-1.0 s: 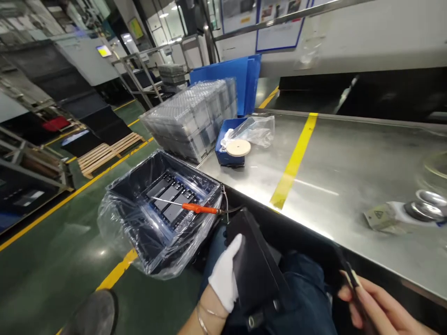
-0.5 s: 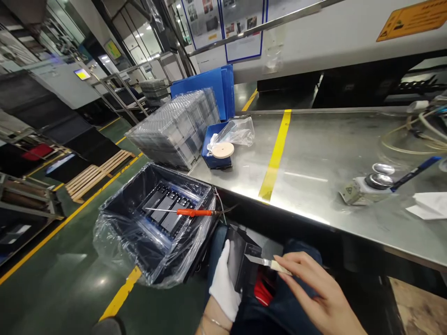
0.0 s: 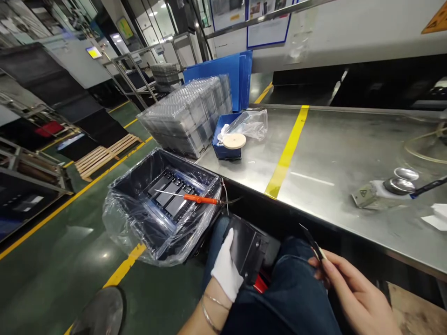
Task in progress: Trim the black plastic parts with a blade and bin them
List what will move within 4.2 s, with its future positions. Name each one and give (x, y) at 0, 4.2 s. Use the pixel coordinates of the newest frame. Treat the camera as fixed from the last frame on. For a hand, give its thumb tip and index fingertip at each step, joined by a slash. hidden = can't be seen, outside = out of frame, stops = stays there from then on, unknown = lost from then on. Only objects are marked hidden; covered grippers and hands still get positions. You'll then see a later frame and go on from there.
black plastic part: (249, 249) (265, 297)
trimming blade with pale handle: (316, 248) (286, 275)
left hand: (240, 233)/(238, 229) (272, 266)/(269, 274)
right hand: (323, 264)/(310, 257) (301, 286)/(283, 277)

